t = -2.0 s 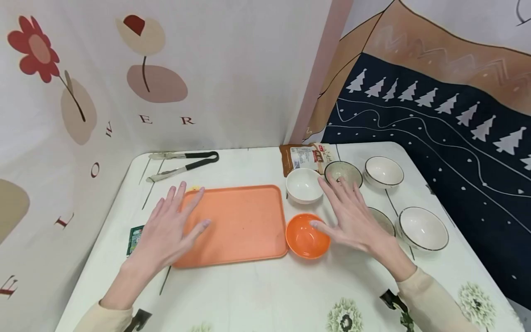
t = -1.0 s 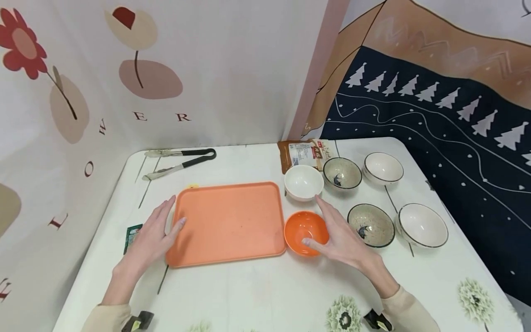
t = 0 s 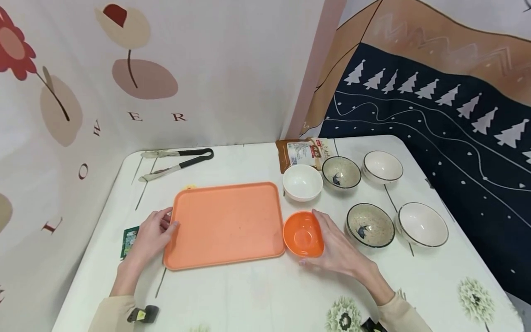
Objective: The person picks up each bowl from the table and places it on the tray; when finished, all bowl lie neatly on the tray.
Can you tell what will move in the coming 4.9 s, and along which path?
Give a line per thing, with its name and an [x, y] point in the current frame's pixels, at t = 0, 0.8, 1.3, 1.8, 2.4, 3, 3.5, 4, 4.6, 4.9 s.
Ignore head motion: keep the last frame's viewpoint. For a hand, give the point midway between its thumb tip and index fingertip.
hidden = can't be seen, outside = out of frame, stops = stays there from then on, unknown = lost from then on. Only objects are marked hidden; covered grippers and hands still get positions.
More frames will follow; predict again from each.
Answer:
orange bowl: [304, 234] [292, 228] [267, 231] [242, 225] [214, 232] [201, 238] [187, 247] [185, 244] [184, 242] [181, 241]
right hand: [299, 236] [286, 228] [261, 230] [235, 225] [208, 231] [194, 236] [181, 246] [179, 244] [179, 240] [176, 240]

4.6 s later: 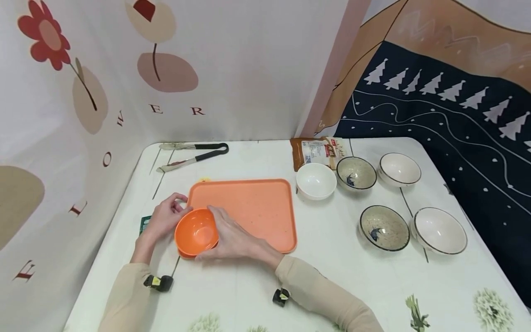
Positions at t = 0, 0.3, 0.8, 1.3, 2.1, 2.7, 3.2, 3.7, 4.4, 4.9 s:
right hand: [194, 230] [190, 230] [184, 232] [188, 232] [267, 191] [315, 178] [319, 180] [314, 183] [308, 180] [305, 179]

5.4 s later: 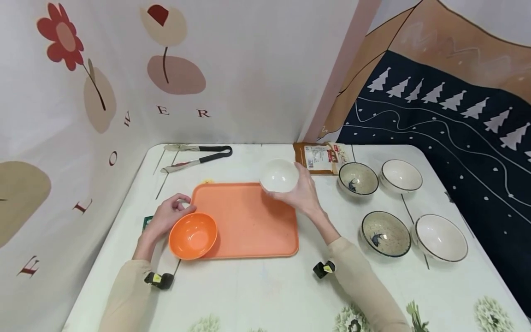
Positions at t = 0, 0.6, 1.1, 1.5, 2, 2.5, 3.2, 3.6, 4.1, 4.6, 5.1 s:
plain white bowl: [280, 177] [236, 186] [219, 187] [209, 186] [200, 188] stops
right hand: [276, 177] [234, 185] [216, 186] [206, 185] [197, 186] [198, 182] [264, 154] [307, 152] [346, 160] [356, 173] [353, 177]

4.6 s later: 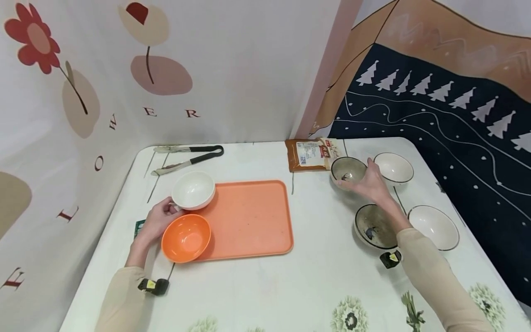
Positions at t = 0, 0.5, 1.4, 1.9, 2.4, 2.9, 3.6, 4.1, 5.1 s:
speckled gray bowl with blue motif: [350, 173] [349, 173] [330, 176] [294, 194] [255, 215] [238, 231] [232, 237] stops
right hand: [348, 169] [345, 172] [325, 176] [288, 194] [248, 216] [232, 232] [226, 238] [236, 232] [353, 205]

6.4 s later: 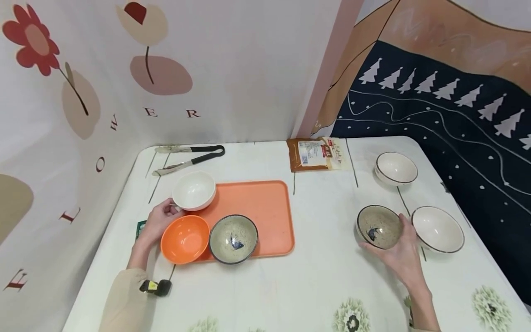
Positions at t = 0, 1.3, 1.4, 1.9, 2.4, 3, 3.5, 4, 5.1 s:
speckled gray bowl with blue motif: [380, 227] [300, 195] [295, 194] [268, 189] [246, 189] [237, 192] stops
right hand: [377, 230] [295, 196] [289, 194] [262, 190] [240, 190] [231, 191] [231, 191] [240, 191] [241, 195]

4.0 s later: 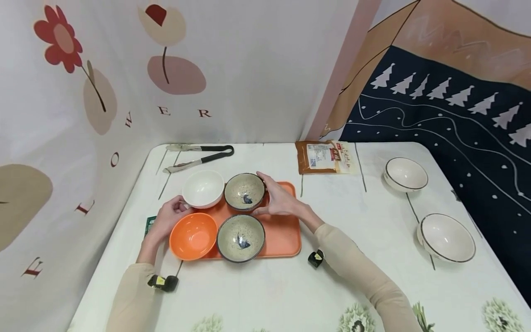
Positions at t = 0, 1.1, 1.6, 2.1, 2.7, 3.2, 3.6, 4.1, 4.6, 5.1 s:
white bowl with dark rim: [446, 238] [446, 238] [446, 238] [446, 238] [446, 238] [446, 238] [446, 238] [447, 236] [447, 236] [435, 223]
right hand: [248, 191] [250, 195] [252, 195] [277, 188] [357, 190] [429, 208] [452, 223] [451, 230] [446, 236] [433, 224]

